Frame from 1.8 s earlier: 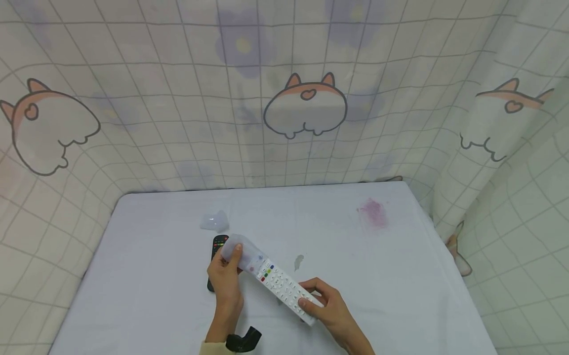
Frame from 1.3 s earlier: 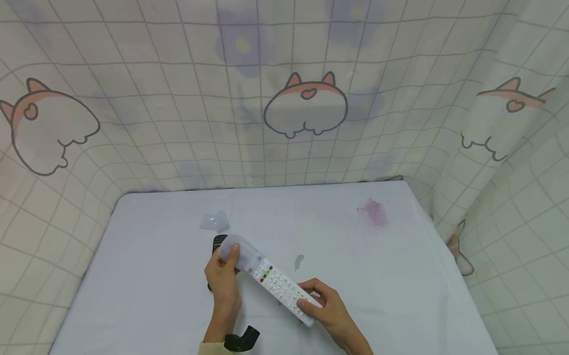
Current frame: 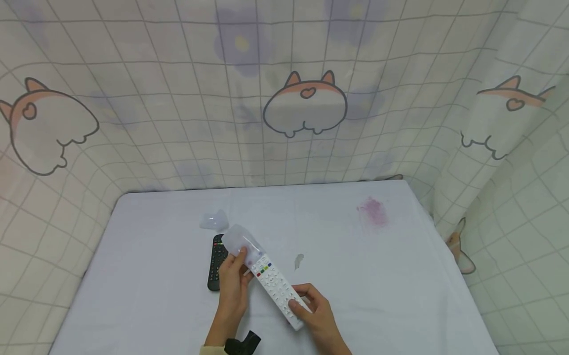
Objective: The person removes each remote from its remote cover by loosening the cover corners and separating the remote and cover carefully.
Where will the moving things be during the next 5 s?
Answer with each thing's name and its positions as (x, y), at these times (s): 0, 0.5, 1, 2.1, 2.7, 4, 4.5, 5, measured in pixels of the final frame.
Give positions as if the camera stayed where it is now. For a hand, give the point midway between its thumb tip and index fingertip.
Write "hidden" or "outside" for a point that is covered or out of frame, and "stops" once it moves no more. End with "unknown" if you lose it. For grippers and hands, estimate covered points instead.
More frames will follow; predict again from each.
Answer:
white remote control: (276, 287) (269, 291) (269, 292) (272, 299) (284, 304) (294, 302) stops
translucent remote cover: (242, 244) (239, 242) (237, 245) (220, 236) (223, 225) (262, 208) (268, 211) (270, 212)
left hand: (247, 242) (244, 240) (240, 240) (224, 231) (228, 220) (264, 208) (268, 211) (270, 212)
right hand: (288, 289) (279, 292) (278, 293) (281, 297) (291, 301) (301, 300) stops

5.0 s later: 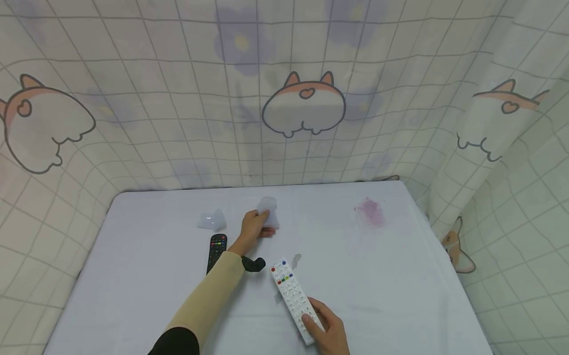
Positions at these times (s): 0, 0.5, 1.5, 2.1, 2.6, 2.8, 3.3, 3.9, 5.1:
white remote control: (295, 300) (296, 299) (297, 293) (291, 280) (288, 273) (288, 271) (285, 270) (283, 268) (279, 266)
left hand: (267, 211) (263, 215) (250, 216) (253, 228) (268, 244) (273, 249) (276, 254) (274, 251) (271, 251)
right hand: (301, 299) (303, 298) (303, 292) (296, 281) (291, 276) (290, 274) (288, 273) (291, 264) (286, 263)

